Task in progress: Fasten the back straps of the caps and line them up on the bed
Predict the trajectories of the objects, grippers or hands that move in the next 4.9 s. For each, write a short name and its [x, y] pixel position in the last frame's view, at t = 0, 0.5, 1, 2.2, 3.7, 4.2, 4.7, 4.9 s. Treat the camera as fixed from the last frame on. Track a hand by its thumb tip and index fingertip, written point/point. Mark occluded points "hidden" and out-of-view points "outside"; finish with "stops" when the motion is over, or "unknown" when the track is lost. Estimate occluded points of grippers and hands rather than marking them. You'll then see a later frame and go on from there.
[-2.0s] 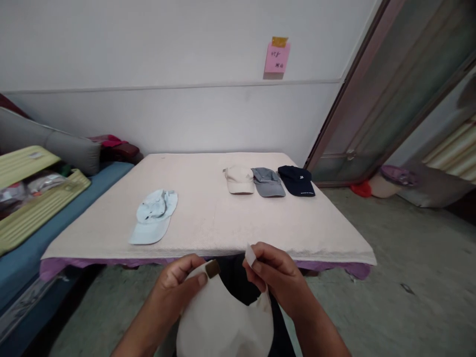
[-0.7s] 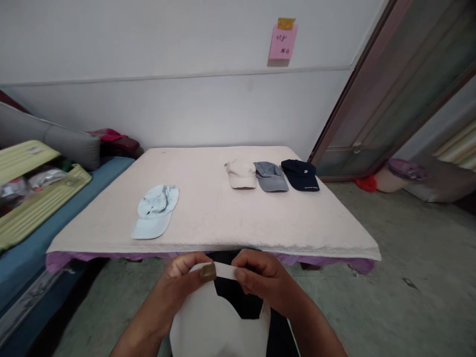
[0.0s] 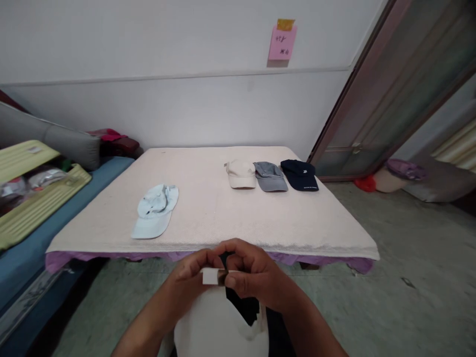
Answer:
white CK logo cap: [220, 323] [223, 314] [226, 312] [238, 285] [311, 211] stops
pale blue polo cap: [156, 210] [156, 210] [156, 210] [156, 210] [156, 210] [170, 211] [208, 256] [199, 276]
left hand: [224, 274]/[217, 274] [216, 256]/[211, 267] [212, 263]/[205, 270] [229, 236]/[219, 240] [157, 236]/[158, 235] [171, 242]/[169, 236] [163, 278]/[185, 276] [160, 270]/[178, 265]
right hand: [226, 279]/[217, 258] [227, 262]/[219, 250] [231, 258]/[225, 250] [246, 247]/[238, 241] unknown

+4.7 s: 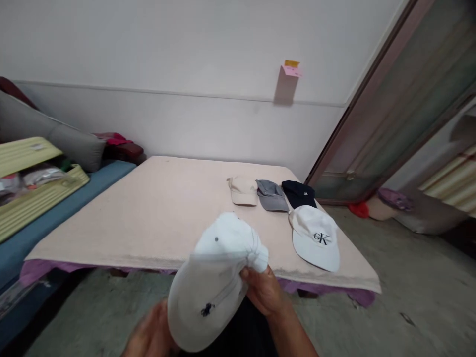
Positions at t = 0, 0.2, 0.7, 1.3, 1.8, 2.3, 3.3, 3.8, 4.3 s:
pale blue polo cap: [216, 280] [212, 304] [214, 309] [229, 352] outside outside outside outside outside
left hand: [163, 302]/[186, 300] [165, 293]/[184, 288] [204, 313]/[205, 306] [211, 307]/[216, 304] [209, 304]/[210, 304] [208, 309]/[212, 308] [203, 302]/[203, 314] [206, 306]/[207, 312] [204, 309]/[204, 316]
right hand: [241, 269]/[237, 247] [229, 313]/[221, 287] [237, 319]/[224, 294] [275, 280]/[269, 273] [254, 291]/[239, 300] [231, 299]/[223, 315] [217, 304]/[221, 324] [216, 305]/[219, 325] [212, 312]/[215, 330]

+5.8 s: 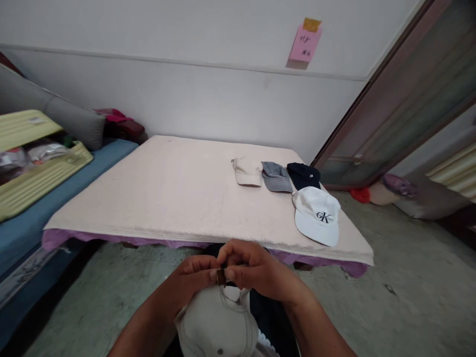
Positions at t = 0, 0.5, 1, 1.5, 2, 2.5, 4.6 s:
pale blue polo cap: [216, 321] [215, 310] [220, 317] [221, 315] [224, 312] [224, 310] [272, 197]
left hand: [224, 271]/[224, 279] [210, 267]/[210, 270] [226, 273]/[213, 280] [227, 271]/[222, 278] unknown
right hand: [225, 271]/[220, 265] [235, 256]/[230, 261] [225, 269]/[231, 273] [223, 272]/[221, 261] [231, 270]/[223, 262] [224, 277]/[219, 266] [286, 208]/[289, 204]

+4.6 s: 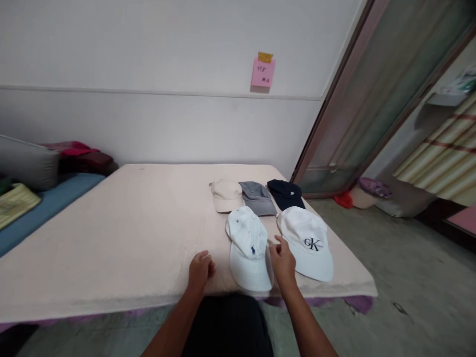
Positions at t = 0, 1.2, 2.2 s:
left hand: [215, 252]/[213, 247] [147, 295]/[150, 281] [216, 227]/[226, 237]
right hand: [268, 242]/[271, 235] [197, 284]/[209, 236] [259, 255]/[255, 243]

